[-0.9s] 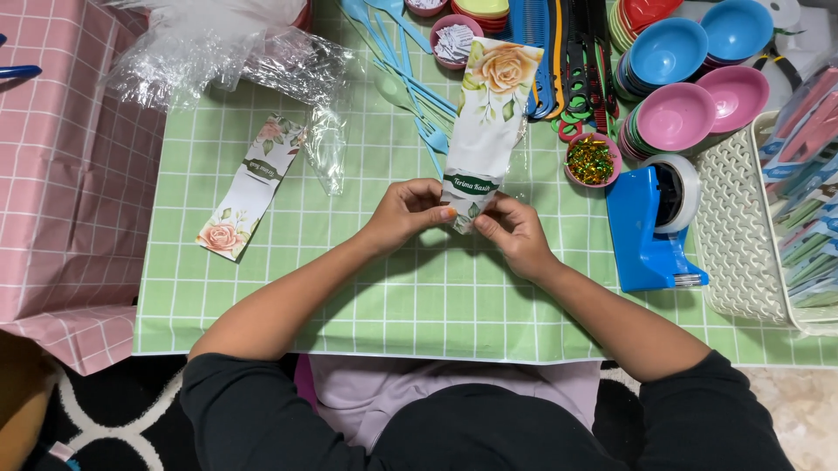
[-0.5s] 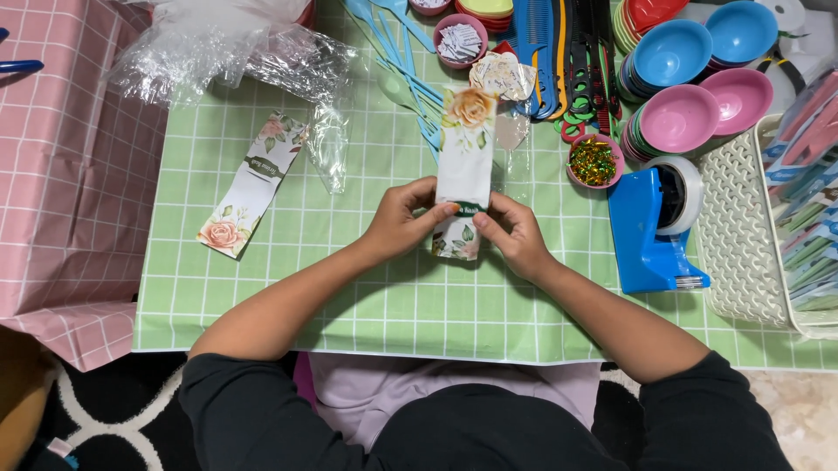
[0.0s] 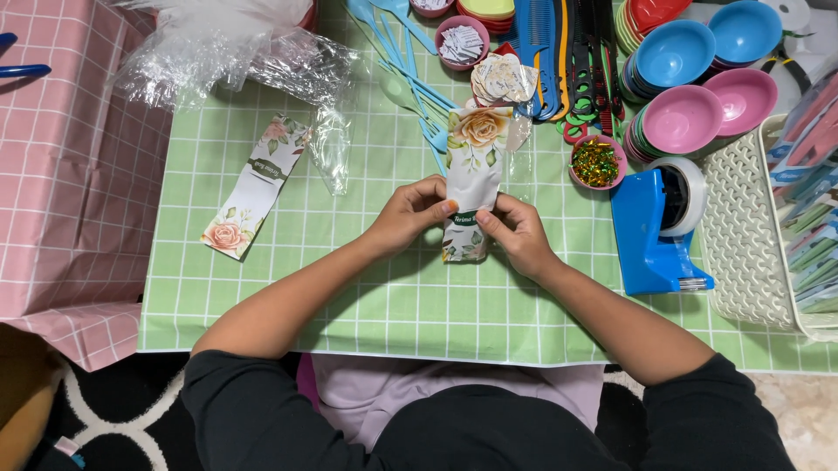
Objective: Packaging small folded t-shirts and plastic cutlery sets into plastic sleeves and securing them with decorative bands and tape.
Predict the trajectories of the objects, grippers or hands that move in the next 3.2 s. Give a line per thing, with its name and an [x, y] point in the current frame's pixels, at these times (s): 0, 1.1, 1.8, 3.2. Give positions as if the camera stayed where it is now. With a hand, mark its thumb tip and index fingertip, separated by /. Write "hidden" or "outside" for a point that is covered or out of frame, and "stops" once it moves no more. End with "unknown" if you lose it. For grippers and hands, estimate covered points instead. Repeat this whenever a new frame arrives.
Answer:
floral paper band with green label: [473, 184] [426, 192] [441, 228] [441, 228]
clear plastic sleeve: [520, 160] [520, 160] [482, 193] [421, 254]
left hand: [458, 206]/[453, 215] [412, 170]/[403, 127] [445, 190]/[441, 144] [412, 166]/[421, 133]
right hand: [475, 211]/[472, 221] [501, 190]/[507, 158] [481, 217]/[477, 210] [470, 215]/[461, 211]

